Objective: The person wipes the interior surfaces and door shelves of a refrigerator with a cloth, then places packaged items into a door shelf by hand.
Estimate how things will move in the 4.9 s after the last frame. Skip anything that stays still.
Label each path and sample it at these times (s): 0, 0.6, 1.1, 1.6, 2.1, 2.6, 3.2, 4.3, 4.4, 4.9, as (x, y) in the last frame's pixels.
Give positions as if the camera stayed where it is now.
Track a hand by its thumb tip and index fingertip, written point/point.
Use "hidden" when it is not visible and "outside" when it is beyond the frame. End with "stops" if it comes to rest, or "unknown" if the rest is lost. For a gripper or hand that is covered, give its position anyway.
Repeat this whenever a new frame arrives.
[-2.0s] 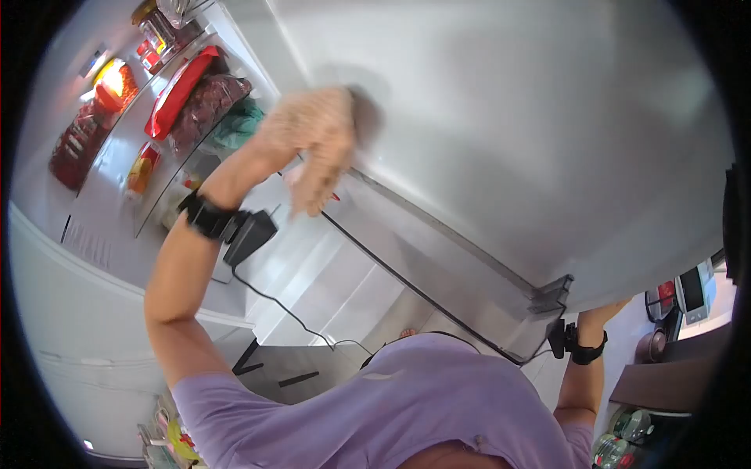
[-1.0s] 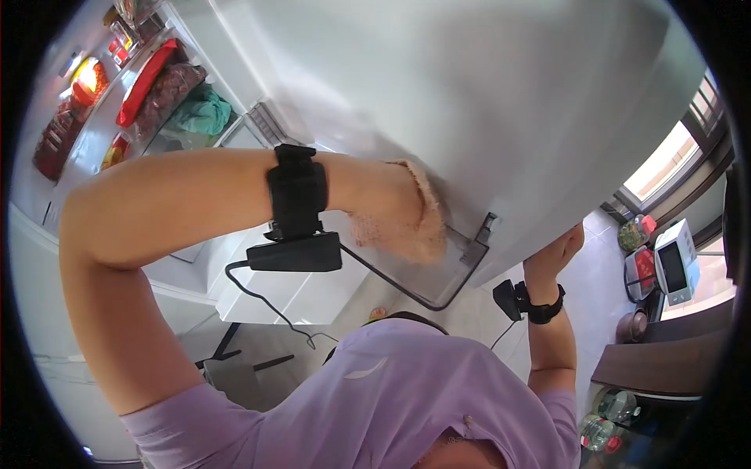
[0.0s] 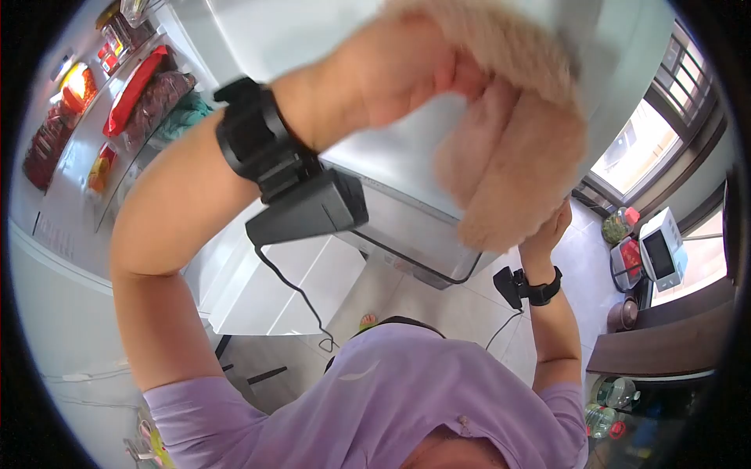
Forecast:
peach cleaning cloth: (516, 129) (379, 163) (230, 55) (351, 26) (441, 159) (513, 15) (332, 14) (536, 91) (544, 55) (283, 12)
left hand: (474, 25)/(508, 18) (377, 173)/(387, 170) (248, 57)/(252, 35) (372, 61)/(385, 7) (436, 179)/(463, 154) (503, 69)/(520, 16) (334, 40)/(324, 15) (506, 59)/(523, 50) (499, 32)/(506, 20) outside
right hand: (562, 193)/(542, 170) (562, 192)/(544, 177) (560, 194)/(544, 173) (557, 209)/(544, 188) (560, 197)/(545, 177) (559, 187)/(543, 189) (561, 192)/(546, 175) (538, 189)/(545, 173) (542, 191)/(548, 175) (549, 194)/(540, 182)

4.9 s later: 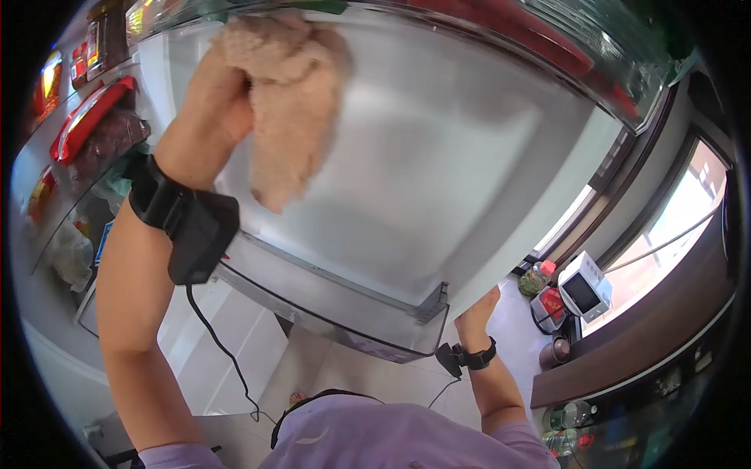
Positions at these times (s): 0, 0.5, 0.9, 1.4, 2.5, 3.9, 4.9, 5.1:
peach cleaning cloth: (285, 96) (188, 111) (181, 150) (219, 161) (204, 97) (255, 61) (542, 244) (550, 206)
left hand: (249, 25)/(279, 23) (173, 77)/(182, 60) (188, 142)/(180, 106) (226, 187)/(222, 168) (196, 96)/(206, 47) (271, 43)/(282, 52) (276, 282)/(281, 242) (199, 244)/(199, 232)
right hand: (481, 273)/(471, 263) (474, 274)/(471, 268) (478, 275)/(473, 267) (485, 278)/(474, 272) (488, 281)/(472, 274) (475, 291)/(470, 279) (584, 273)/(570, 234) (549, 237)/(568, 204)

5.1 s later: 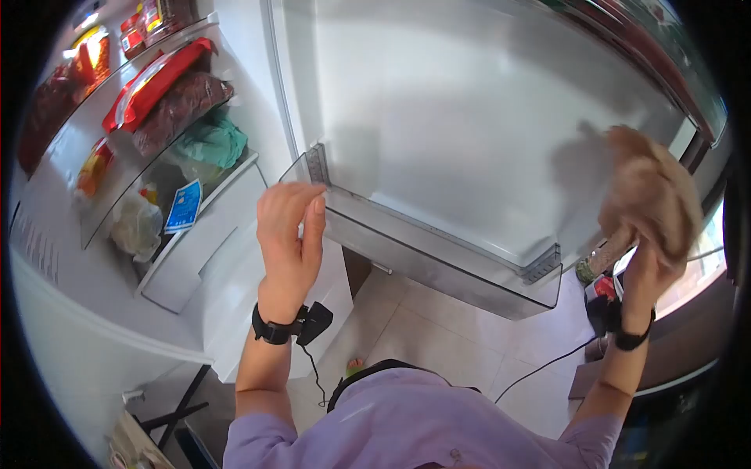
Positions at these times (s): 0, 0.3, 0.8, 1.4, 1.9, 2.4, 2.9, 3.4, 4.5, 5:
peach cleaning cloth: (648, 197) (550, 196) (523, 113) (359, 117) (508, 190) (545, 113) (479, 149) (488, 150) (570, 115) (470, 210)
left hand: (324, 208)/(325, 195) (325, 201)/(329, 199) (329, 215)/(333, 207) (333, 223)/(337, 208) (340, 222)/(347, 204) (358, 205)/(354, 206) (355, 209)/(348, 207) (353, 210)/(346, 206) (348, 209)/(345, 207) (350, 215)/(348, 206)
right hand: (646, 224)/(660, 198) (604, 167)/(595, 153) (532, 102)/(544, 65) (347, 126)/(342, 127) (510, 195)/(496, 183) (558, 104)/(540, 64) (488, 164)/(465, 147) (497, 157)/(479, 140) (593, 144)/(595, 74) (490, 223)/(476, 210)

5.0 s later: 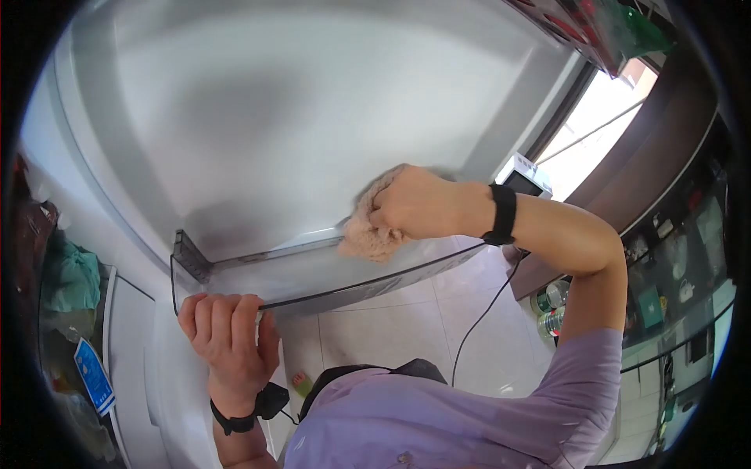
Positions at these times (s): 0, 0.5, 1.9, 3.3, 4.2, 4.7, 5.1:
peach cleaning cloth: (372, 220) (474, 117) (428, 181) (390, 220) (407, 215) (481, 180) (306, 183)
left hand: (263, 311)/(255, 303) (255, 313)/(254, 307) (258, 310)/(251, 297) (258, 316)/(251, 300) (262, 329)/(243, 320) (260, 339)/(236, 329) (263, 326)/(242, 313)
right hand: (400, 224)/(379, 218) (488, 116)/(484, 80) (428, 223)/(432, 222) (395, 216)/(383, 217) (447, 152)/(416, 168) (540, 144)/(499, 136) (293, 172)/(288, 180)

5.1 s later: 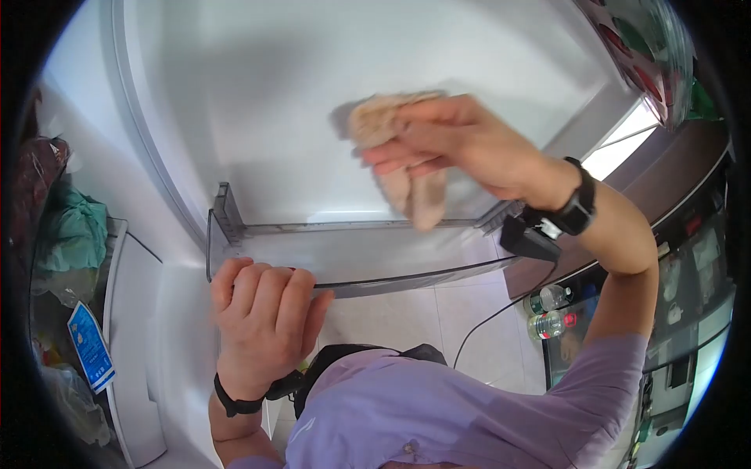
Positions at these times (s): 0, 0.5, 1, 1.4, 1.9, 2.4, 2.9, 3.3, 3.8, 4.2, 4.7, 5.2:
peach cleaning cloth: (399, 147) (394, 223) (502, 223) (499, 181) (311, 188) (381, 230) (488, 249) (490, 248) (494, 250) (539, 215) (450, 209) (474, 248)
left hand: (322, 292)/(303, 277) (317, 302)/(297, 286) (310, 310)/(292, 296) (314, 309)/(296, 295) (319, 297)/(300, 287) (319, 311)/(295, 300) (319, 301)/(303, 288) (338, 291)/(310, 275) (335, 293)/(308, 278) (335, 290)/(314, 275) (323, 303)/(303, 290) (321, 303)/(300, 289)
right hand: (393, 133)/(375, 141) (377, 230)/(380, 241) (523, 211)/(501, 193) (533, 173)/(532, 129) (343, 197)/(301, 175) (425, 245)/(387, 223) (498, 247)/(491, 236) (490, 235)/(496, 229) (491, 241)/(498, 228) (573, 157)/(558, 163) (484, 203)/(473, 176) (495, 234)/(488, 226)

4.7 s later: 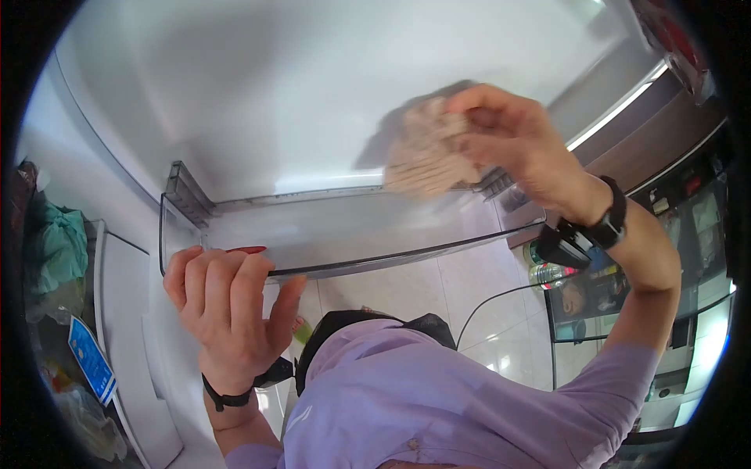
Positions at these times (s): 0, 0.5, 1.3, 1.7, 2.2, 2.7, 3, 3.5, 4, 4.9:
peach cleaning cloth: (431, 150) (465, 195) (207, 125) (213, 157) (224, 183) (119, 55) (127, 106) (263, 157) (148, 176) (193, 105)
left hand: (293, 273)/(264, 262) (291, 273)/(262, 262) (295, 277)/(265, 256) (289, 285)/(260, 270) (285, 288)/(256, 273) (283, 290)/(254, 272) (290, 291)/(257, 276) (292, 289)/(258, 276) (293, 286)/(259, 273) (287, 290)/(256, 275)
right hand: (470, 140)/(455, 110) (487, 177)/(479, 169) (279, 125)/(224, 90) (246, 181)/(225, 167) (273, 210)/(267, 197) (173, 42)/(129, 18) (167, 119)/(118, 111) (302, 214)/(283, 205) (178, 185)/(140, 184) (243, 162)/(219, 155)

